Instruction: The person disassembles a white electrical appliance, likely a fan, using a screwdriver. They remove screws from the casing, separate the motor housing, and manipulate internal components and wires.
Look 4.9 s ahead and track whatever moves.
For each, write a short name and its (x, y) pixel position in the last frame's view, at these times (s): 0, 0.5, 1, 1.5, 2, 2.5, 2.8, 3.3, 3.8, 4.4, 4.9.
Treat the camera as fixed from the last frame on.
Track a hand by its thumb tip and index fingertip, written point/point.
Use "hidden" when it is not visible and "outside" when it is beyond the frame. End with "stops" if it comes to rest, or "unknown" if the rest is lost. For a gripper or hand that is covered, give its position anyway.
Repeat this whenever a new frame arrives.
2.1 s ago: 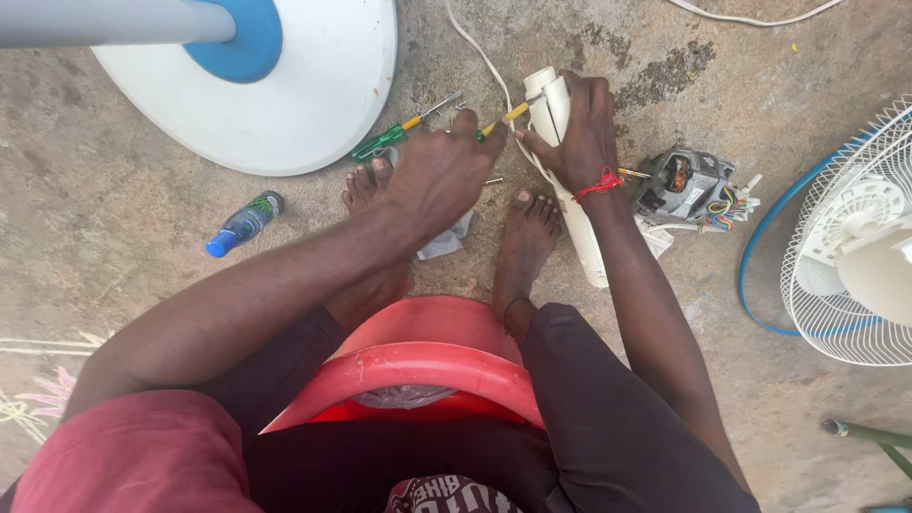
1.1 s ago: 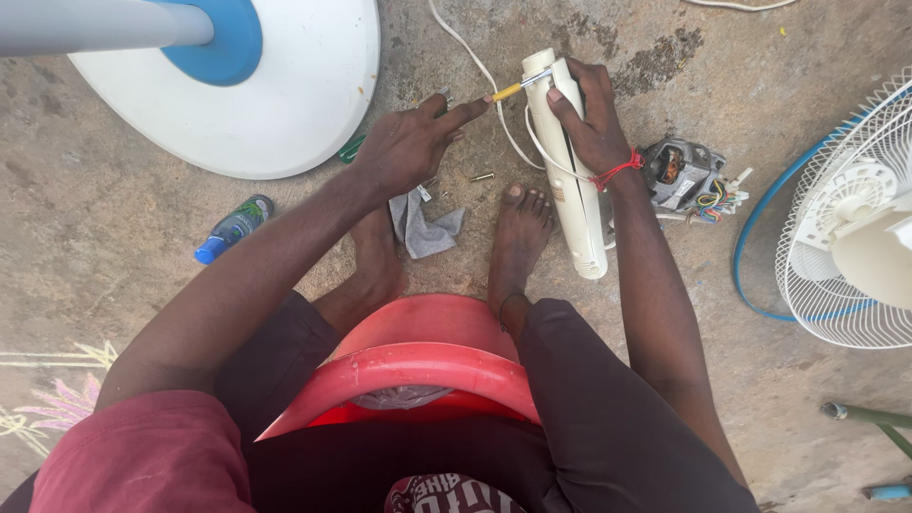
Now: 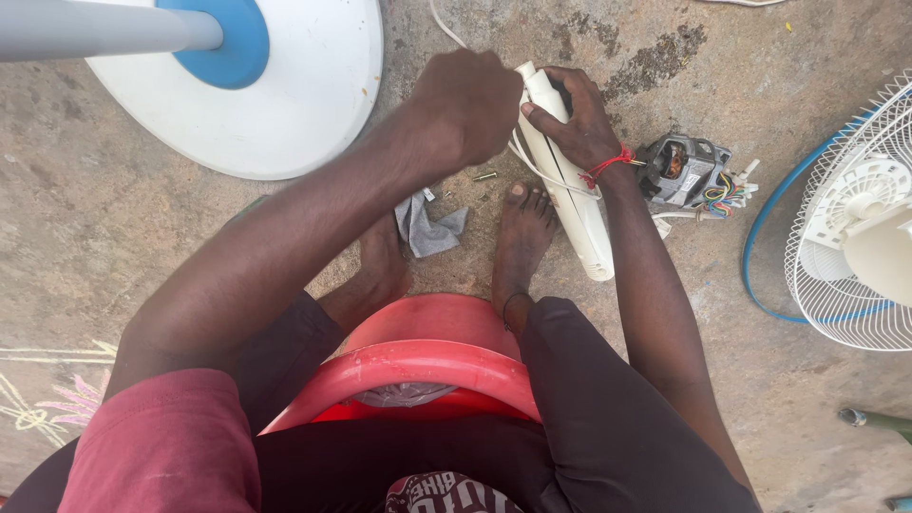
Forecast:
white fan control housing: (564, 172) (556, 171) (554, 170) (547, 169) (541, 162) (516, 159) (504, 161) (554, 211) (562, 214) stops
large green and yellow screwdriver: hidden (469, 128) (442, 166) (432, 171) (419, 158) (416, 168) (405, 173) (402, 138) (409, 145) (411, 150) (411, 153)
left hand: (494, 113)/(481, 116) (440, 179)/(464, 128) (446, 181)/(459, 170) (454, 186)/(469, 173) (419, 171)/(434, 148) (416, 195)/(448, 129) (420, 200)/(395, 183) (406, 156)/(437, 157) (415, 151)/(443, 155) (412, 156)/(441, 158) (411, 160)/(443, 160)
right hand: (526, 109)/(542, 72) (519, 115)/(539, 85) (512, 146)/(555, 89) (510, 185)/(562, 125) (505, 171)/(559, 120) (490, 173)/(535, 125) (477, 169)/(517, 127) (480, 210)/(501, 159) stops

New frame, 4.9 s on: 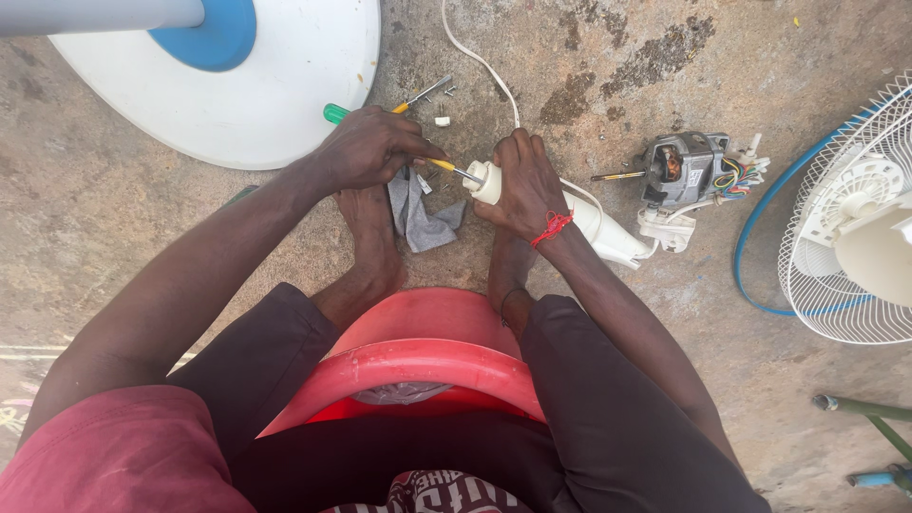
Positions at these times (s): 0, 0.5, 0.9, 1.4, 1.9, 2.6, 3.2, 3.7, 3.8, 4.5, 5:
white fan control housing: (564, 212) (564, 213) (533, 185) (590, 163) (602, 150) (596, 156) (595, 158) (594, 144) (594, 142) (600, 130) (583, 143)
large green and yellow screwdriver: (408, 150) (408, 145) (400, 114) (516, 210) (546, 229) (548, 218) (502, 182) (494, 185) (474, 192) (556, 68) (510, 49)
metal fan motor with wires: (684, 170) (684, 170) (684, 170) (684, 170) (684, 170) (684, 170) (684, 170) (684, 170) (684, 170) (684, 170) (695, 147)
left hand: (408, 156)/(441, 157) (408, 153)/(441, 156) (412, 134)/(425, 116) (488, 249)/(515, 197) (535, 249)/(562, 209) (561, 239)/(564, 215) (509, 188)/(550, 175) (513, 197)/(524, 182) (502, 206)/(485, 196) (606, 73)/(569, 22) (554, 41)/(519, 17)
right hand: (484, 206)/(500, 158) (485, 206)/(501, 160) (502, 183)/(529, 135) (561, 117)/(582, 76) (575, 92)/(607, 42) (571, 86)/(601, 54) (561, 89)/(601, 61) (570, 75)/(595, 44) (565, 68)/(589, 46) (590, 258)/(617, 266) (627, 250)/(646, 232)

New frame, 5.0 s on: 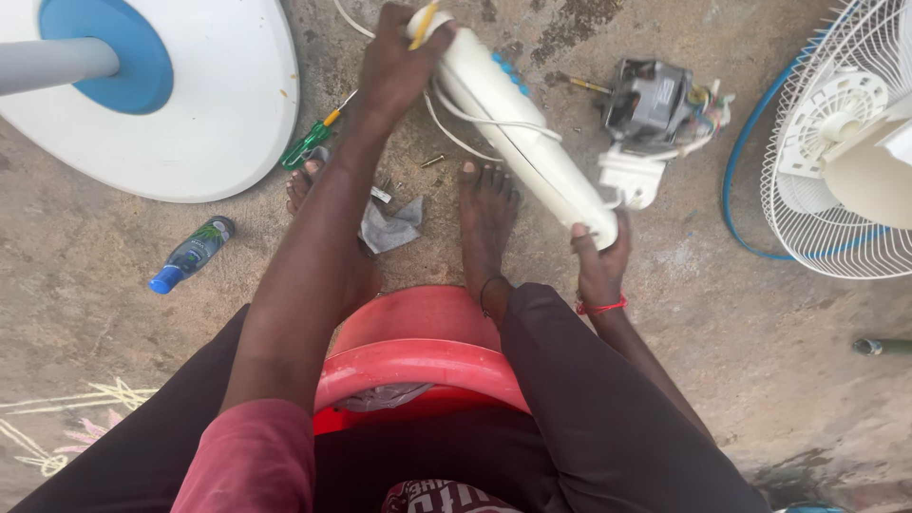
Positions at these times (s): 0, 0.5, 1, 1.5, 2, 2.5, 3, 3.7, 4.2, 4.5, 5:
white fan control housing: (510, 125) (551, 130) (554, 51) (536, 49) (575, 53) (645, 34) (669, 39) (670, 28) stops
large green and yellow screwdriver: (415, 47) (410, 110) (446, 29) (549, 124) (554, 106) (610, 28) (584, 61) (541, 203) (557, 206) (560, 207) (565, 209)
metal fan motor with wires: (650, 104) (699, 76) (717, 75) (700, 87) stops
left hand: (452, 30)/(419, 12) (437, 81)/(413, 87) outside (601, 106)/(561, 101) (616, 85)/(572, 60) (684, 28)/(648, 13) (644, 46)/(626, 19) (547, 203)/(563, 161) (563, 214)/(572, 169) (568, 210)/(575, 166) (572, 209)/(579, 172)
right hand: (579, 226)/(600, 205) (659, 180)/(670, 150) (605, 149)/(632, 105) (652, 141)/(604, 108) (662, 140)/(607, 116) (674, 132)/(616, 82) (692, 88)/(643, 45) (674, 86)/(618, 49) (675, 86)/(623, 50) (677, 82)/(621, 47) (668, 77)/(622, 41)

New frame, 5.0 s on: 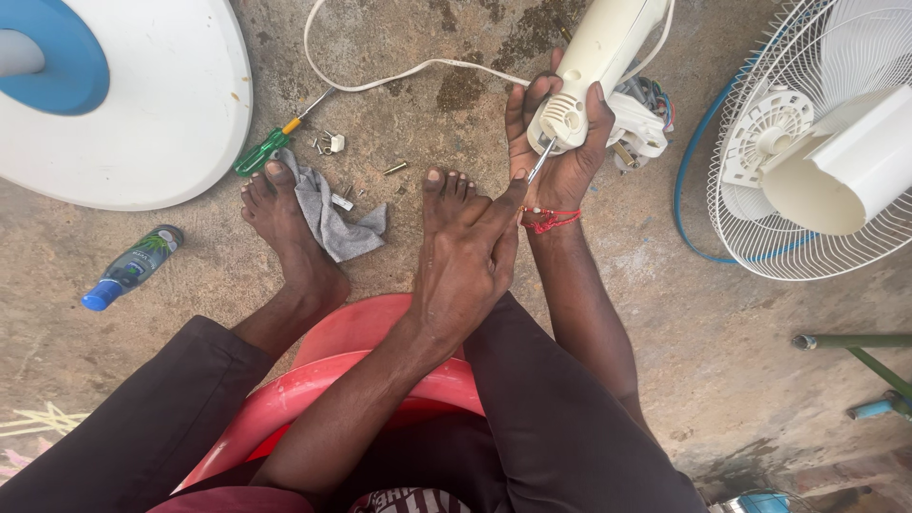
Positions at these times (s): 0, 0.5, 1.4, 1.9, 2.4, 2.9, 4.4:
white fan control housing: (606, 40) (601, 35) (595, 33) (598, 30) (594, 32) (596, 29) (602, 9)
large green and yellow screwdriver: (506, 221) (457, 198) (492, 118) (483, 105) (431, 111) (433, 124) (492, 67)
left hand: (513, 221)/(518, 184) (477, 196)/(493, 157) (547, 91)/(548, 109) (516, 74)/(506, 72) (485, 114)/(500, 90) (487, 126)/(488, 108) (530, 126)/(548, 61)
right hand: (603, 90)/(561, 52) (598, 95)/(531, 68) (533, 173)/(575, 136) (537, 145)/(557, 118) (536, 144)/(561, 118) (528, 149)/(557, 90) (533, 127)/(555, 54)

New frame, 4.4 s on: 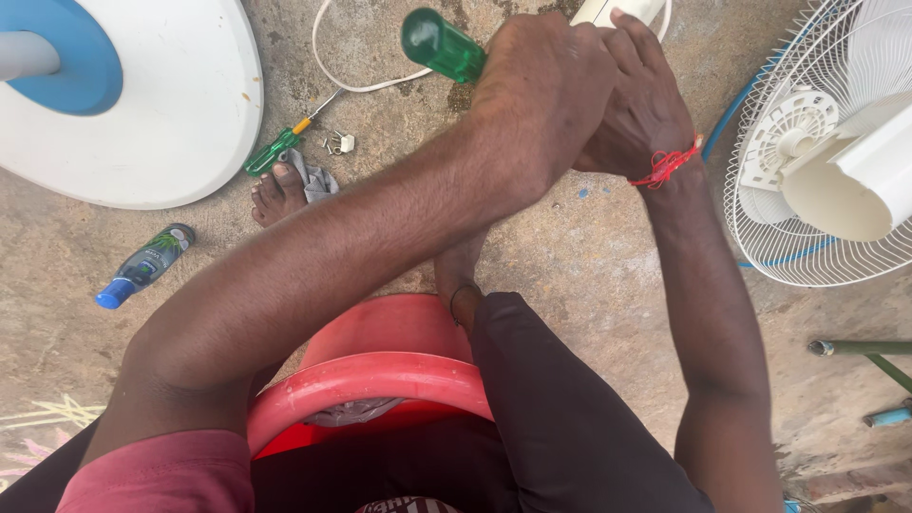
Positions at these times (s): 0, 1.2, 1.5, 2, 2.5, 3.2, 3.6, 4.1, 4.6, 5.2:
white fan control housing: (613, 14) (596, 39) (582, 27) (627, 10) (598, 28) (577, 42) (577, 59) (580, 57) (578, 56) (557, 74)
large green and yellow screwdriver: (499, 74) (448, 37) (378, 121) (496, 120) (482, 131) (459, 128) (474, 104) (495, 147) (497, 132) (480, 159)
left hand: (537, 134)/(557, 69) (490, 70)/(491, 75) (437, 109)/(442, 103) (557, 89)/(542, 89) (529, 114)/(513, 108) (516, 120)/(506, 127) (527, 114)/(516, 116) (548, 130)/(539, 131) (551, 138)/(543, 134) (521, 145)/(524, 136)
right hand: (540, 133)/(564, 60) (556, 152)/(588, 52) (558, 112)/outside (590, 50)/(633, 53) (575, 39)/outside (544, 49)/outside (544, 45)/(600, 5) (550, 38)/(589, 11) (552, 38)/outside (531, 60)/(529, 46)

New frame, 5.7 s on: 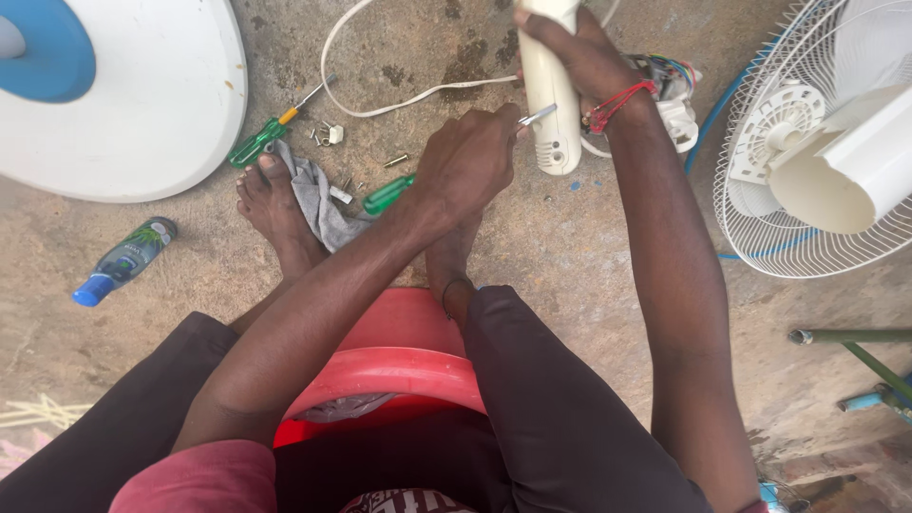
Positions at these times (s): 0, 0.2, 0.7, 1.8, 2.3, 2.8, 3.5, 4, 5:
white fan control housing: (547, 60) (567, 48) (594, 21) (605, 14) (592, 39) (590, 34) (568, 42) (578, 33) (588, 31)
large green and yellow screwdriver: (463, 155) (454, 179) (483, 178) (480, 175) (457, 155) (450, 137) (452, 177) (454, 176) (392, 178)
left hand: (503, 144)/(504, 141) (504, 158)/(497, 161) (512, 161)/(511, 159) (509, 147)/(514, 131) (507, 131)/(516, 131) (501, 118)/(509, 124) (495, 149)/(496, 149) (496, 150)/(503, 149) (432, 163)/(452, 138)
right hand: (520, 21)/(525, 27) outside outside outside outside outside outside (549, 134)/(560, 114) (566, 128)/(584, 118)

